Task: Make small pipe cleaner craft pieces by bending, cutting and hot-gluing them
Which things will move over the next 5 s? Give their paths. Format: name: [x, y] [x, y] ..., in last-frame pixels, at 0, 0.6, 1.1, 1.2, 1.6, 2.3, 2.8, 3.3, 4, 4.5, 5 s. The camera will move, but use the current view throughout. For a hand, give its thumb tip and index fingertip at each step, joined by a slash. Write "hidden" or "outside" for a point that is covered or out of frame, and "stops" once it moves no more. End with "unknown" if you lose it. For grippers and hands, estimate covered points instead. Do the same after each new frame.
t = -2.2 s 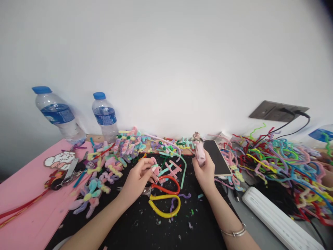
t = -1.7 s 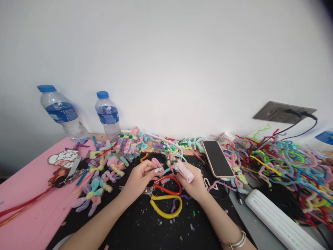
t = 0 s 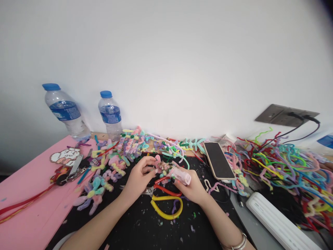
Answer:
pale pink hot glue gun: [179, 174] [179, 175] [180, 175] [179, 174] [181, 173] [181, 172] [197, 162] [194, 155] [191, 158] [193, 160] [193, 160]
right hand: [175, 180]/[174, 182] [176, 180]/[173, 182] [176, 180]/[173, 179] [176, 179]/[173, 180] [176, 178]/[179, 183] [177, 178]/[179, 181] [190, 164]/[189, 164] [197, 164]/[199, 151] [194, 165]/[192, 154] [189, 165]/[186, 159] [168, 181]/[164, 179]

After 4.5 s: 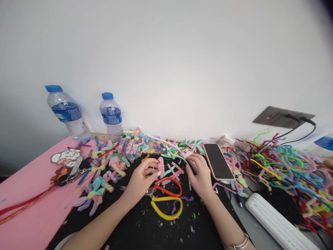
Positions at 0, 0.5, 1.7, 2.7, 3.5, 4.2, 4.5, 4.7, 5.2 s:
pink pipe cleaner craft piece: [161, 167] [163, 168] [167, 170] [163, 171] [165, 173] [160, 168] [161, 168] [161, 169] [167, 176]
short mint green pipe cleaner strip: hidden hidden [163, 179] [167, 173] [170, 178] [168, 186] [168, 184] [168, 175] [173, 169]
left hand: [160, 172]/[158, 164] [161, 172]/[160, 164] [163, 175]/[166, 166] [163, 172]/[162, 165] [165, 175]/[162, 162] [160, 169]/[156, 159] [161, 169]/[156, 160] [161, 169]/[156, 160] [166, 178]/[167, 168]
right hand: [188, 165]/[186, 160] [168, 182]/[164, 180] [167, 180]/[164, 180] [172, 178]/[169, 179] [176, 175]/[172, 178] [174, 184]/[167, 184] [173, 182]/[168, 184] [174, 177]/[172, 176] [178, 174]/[175, 171]

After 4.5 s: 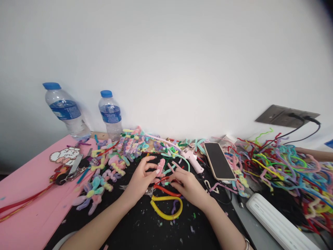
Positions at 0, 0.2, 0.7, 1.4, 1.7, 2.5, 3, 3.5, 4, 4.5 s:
pink pipe cleaner craft piece: [161, 167] [161, 168] [167, 176] stops
short mint green pipe cleaner strip: [168, 183] [168, 174] [173, 169] [171, 170] [171, 170] [169, 172] [169, 172] [167, 174] stops
left hand: [160, 169]/[156, 159] [161, 169]/[156, 159] [166, 178]/[167, 168] [166, 178]/[168, 171] [166, 179]/[168, 171] [165, 178]/[168, 171] [166, 177]/[168, 171] [165, 177]/[167, 171] [164, 178]/[169, 173] [163, 177]/[166, 171]
right hand: [173, 181]/[168, 183] [174, 177]/[172, 176] [178, 173]/[176, 171] [178, 172]/[175, 170] [177, 171]/[174, 171] [175, 172]/[173, 173] [176, 172]/[174, 175] [173, 175]/[171, 178] stops

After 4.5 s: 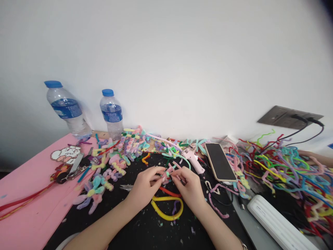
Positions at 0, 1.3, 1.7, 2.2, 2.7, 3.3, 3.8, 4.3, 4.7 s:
left hand: [164, 178]/[167, 171] [164, 178]/[167, 170] [164, 175]/[164, 165] [163, 178]/[167, 170] [163, 179]/[167, 170] [166, 180]/[169, 177] [165, 178]/[168, 177] stops
right hand: [175, 175]/[172, 178] [174, 175]/[171, 178] [174, 177]/[176, 169] [172, 180]/[171, 176] [174, 180]/[170, 177] [173, 180]/[170, 178] [173, 178]/[171, 180] stops

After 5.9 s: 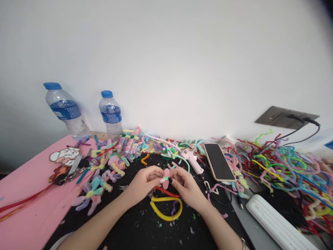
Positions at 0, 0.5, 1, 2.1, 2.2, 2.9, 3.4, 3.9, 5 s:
pink pipe cleaner craft piece: [166, 179] [166, 180] [166, 181] [174, 168] [174, 168] [173, 169] [166, 177] [164, 174] [166, 177]
short mint green pipe cleaner strip: [165, 179] [166, 180] [166, 180] [175, 167] [175, 168] [174, 168] [166, 178] [165, 174] [166, 178]
left hand: [165, 180]/[167, 177] [165, 180]/[166, 178] [166, 180]/[166, 178] [164, 177]/[164, 169] [164, 177]/[164, 170] [161, 170]/[160, 166] [164, 179]/[167, 174] [163, 175]/[164, 172] [164, 178]/[166, 175]
right hand: [172, 180]/[169, 180] [172, 180]/[169, 180] [172, 181]/[169, 181] [178, 169]/[178, 169] [178, 170]/[177, 170] [177, 170]/[176, 170] [172, 179]/[170, 179] [172, 180]/[169, 174] [171, 180]/[168, 179]

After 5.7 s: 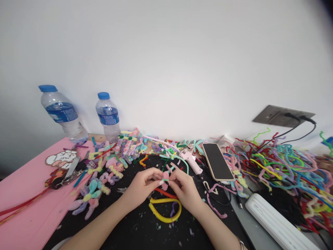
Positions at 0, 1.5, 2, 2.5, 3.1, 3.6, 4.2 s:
pink pipe cleaner craft piece: [165, 181] [164, 178] [163, 176] [163, 176] [161, 173] [166, 180] [164, 185]
short mint green pipe cleaner strip: [165, 181] [164, 178] [163, 176] [163, 176] [161, 173] [166, 181] [164, 187]
left hand: [162, 181]/[165, 179] [161, 178]/[163, 176] [161, 177]/[162, 174] [161, 177]/[162, 174] [158, 174]/[160, 171] [163, 182]/[166, 180] [165, 186]/[162, 192]
right hand: [168, 180]/[171, 186] [169, 183]/[172, 184] [174, 177]/[177, 186] [182, 170]/[181, 177] [181, 168]/[180, 171] [171, 179]/[167, 183] [168, 183]/[168, 189]

